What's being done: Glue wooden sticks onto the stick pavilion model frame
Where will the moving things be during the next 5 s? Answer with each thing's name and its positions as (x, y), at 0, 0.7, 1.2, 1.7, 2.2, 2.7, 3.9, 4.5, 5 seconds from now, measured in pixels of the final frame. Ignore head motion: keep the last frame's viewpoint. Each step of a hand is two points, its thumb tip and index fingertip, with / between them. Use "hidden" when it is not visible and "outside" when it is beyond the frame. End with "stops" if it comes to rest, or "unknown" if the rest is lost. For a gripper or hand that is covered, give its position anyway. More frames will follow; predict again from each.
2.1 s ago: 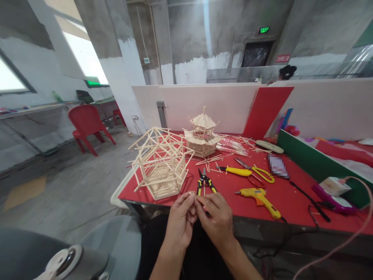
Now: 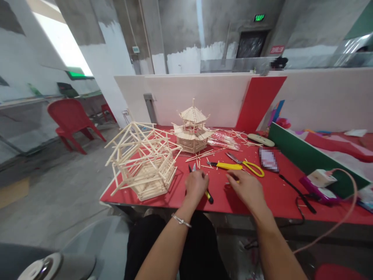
black and yellow snips: (207, 193) (207, 193) (207, 193) (207, 193) (207, 193) (207, 193) (215, 183) (202, 228) (202, 214)
short wooden stick: (228, 184) (213, 179) stops
short wooden stick: hidden hidden (162, 182) (162, 182) (168, 195) (193, 194) (222, 226) (182, 215) (187, 204)
left hand: (205, 176)/(207, 179) (187, 187)/(189, 188) (157, 182)/(161, 184) (158, 184)/(161, 186) (166, 194)/(167, 195) (191, 193)/(188, 192) (220, 215)/(215, 218) (186, 220)/(186, 212) (188, 206)/(187, 218)
right hand: (229, 175)/(229, 172) (195, 146)/(197, 146) (164, 184)/(164, 181) (165, 184)/(165, 182) (171, 202)/(168, 199) (233, 195)/(231, 191) (232, 191)/(206, 190) (212, 273)/(198, 220) (210, 249)/(198, 207)

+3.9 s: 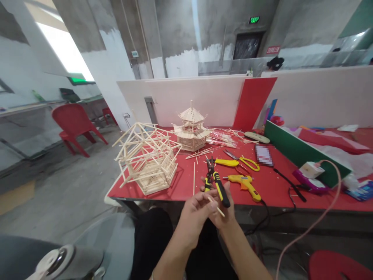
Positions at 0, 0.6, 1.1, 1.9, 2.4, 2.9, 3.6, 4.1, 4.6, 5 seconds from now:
black and yellow snips: (212, 175) (200, 219) (201, 205) (203, 198) (205, 197) (205, 195) (204, 195) (204, 196) (204, 195) (207, 179)
short wooden stick: (217, 208) (183, 200) (186, 192) (190, 187) (194, 184) (195, 183) (193, 179) (194, 182) (191, 179) (185, 184)
left hand: (215, 198)/(211, 202) (186, 204)/(186, 199) (188, 194)/(187, 204) (194, 187)/(193, 196) (197, 185)/(192, 197) (196, 186)/(194, 191) (195, 179)/(190, 190) (196, 182)/(190, 192) (193, 178)/(192, 186) (187, 178)/(187, 180)
right hand: (227, 180)/(204, 181) (209, 248)/(197, 206) (208, 231)/(197, 196) (211, 222)/(201, 201) (213, 221)/(202, 201) (214, 218)/(199, 192) (212, 217)/(200, 195) (213, 219)/(200, 198) (213, 222)/(202, 208) (210, 191)/(212, 184)

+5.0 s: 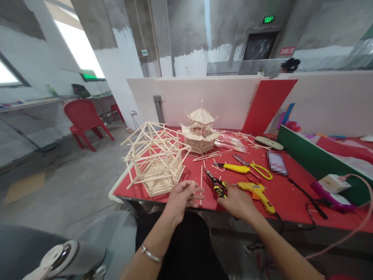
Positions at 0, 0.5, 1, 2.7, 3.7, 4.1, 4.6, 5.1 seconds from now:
yellow hot glue gun: (257, 191) (257, 191) (257, 191) (257, 191) (287, 183) (201, 164) (197, 163) (196, 162)
black and yellow snips: (217, 184) (165, 183) stops
short wooden stick: (194, 189) (180, 202) (171, 178) (185, 181) (171, 191) (168, 189) stops
left hand: (198, 183)/(196, 185) (181, 193)/(180, 193) (168, 182)/(169, 183) (182, 185)/(183, 188) (172, 189)/(170, 190) (169, 190)/(169, 188) stops
right hand: (219, 198)/(221, 189) (182, 191)/(178, 186) (177, 176)/(176, 176) (192, 188)/(190, 183) (274, 193)/(275, 196) (193, 174)/(204, 171) stops

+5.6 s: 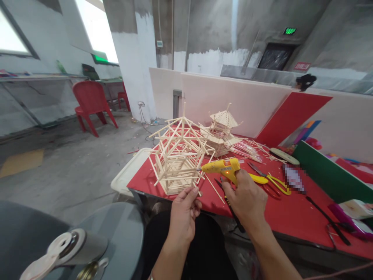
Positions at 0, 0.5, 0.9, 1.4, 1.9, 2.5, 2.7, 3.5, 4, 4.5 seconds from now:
yellow hot glue gun: (229, 166) (234, 170) (238, 175) (240, 176) (284, 203) (281, 205) stops
short wooden stick: (198, 191) (199, 191) (200, 191) (202, 191) (209, 191) (206, 185) (205, 177) (201, 174) stops
left hand: (200, 189)/(195, 190) (202, 189)/(196, 190) (202, 189)/(197, 191) (204, 190)/(198, 191) (211, 191)/(204, 197) (207, 183)/(202, 191) (202, 180)/(200, 185) (199, 175)/(196, 182) (199, 173)/(197, 181) (198, 173)/(196, 178)
right hand: (227, 178)/(233, 176) (232, 181)/(237, 179) (237, 187)/(243, 185) (238, 187)/(244, 185) (276, 205)/(291, 209) (213, 193)/(212, 188) (211, 183)/(210, 182) (206, 179)/(206, 175) (214, 183)/(204, 171) (205, 180)/(203, 170)

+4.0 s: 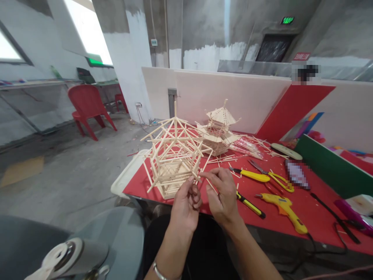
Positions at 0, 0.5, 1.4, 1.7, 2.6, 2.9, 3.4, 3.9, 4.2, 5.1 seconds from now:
left hand: (195, 177)/(193, 185) (194, 177)/(192, 182) (193, 179)/(193, 181) (193, 179)/(193, 182) (173, 202)/(164, 200) (156, 192)/(150, 190) (144, 202)/(143, 203) (175, 206)/(163, 203) (170, 203)/(159, 201) (168, 200)/(161, 197)
right hand: (211, 187)/(200, 175) (201, 184)/(198, 174) (199, 177)/(199, 176) (200, 177)/(199, 178) (197, 171)/(192, 163) (201, 187)/(193, 176) (213, 204)/(206, 191) (203, 197)/(197, 181) (192, 188)/(189, 175) (197, 184)/(196, 169)

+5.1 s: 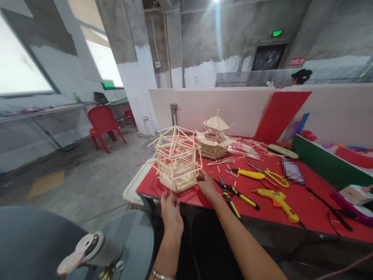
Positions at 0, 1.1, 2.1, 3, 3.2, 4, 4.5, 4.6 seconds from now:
short wooden stick: (235, 184) (235, 184) (235, 184) (235, 184) (230, 186) (206, 195) (231, 169) hidden
left hand: (173, 194)/(168, 192) (174, 193)/(170, 190) (176, 195)/(173, 195) (214, 188)/(214, 197) (212, 188)/(212, 197) (208, 194)/(208, 196) (211, 187)/(211, 190) (212, 187)/(211, 189)
right hand: (198, 182)/(196, 169) (198, 178)/(198, 166) (205, 190)/(205, 190) (247, 179)/(245, 180) (238, 181)/(237, 179) (207, 190)/(205, 194) (234, 170)/(233, 170) (231, 168)/(231, 169)

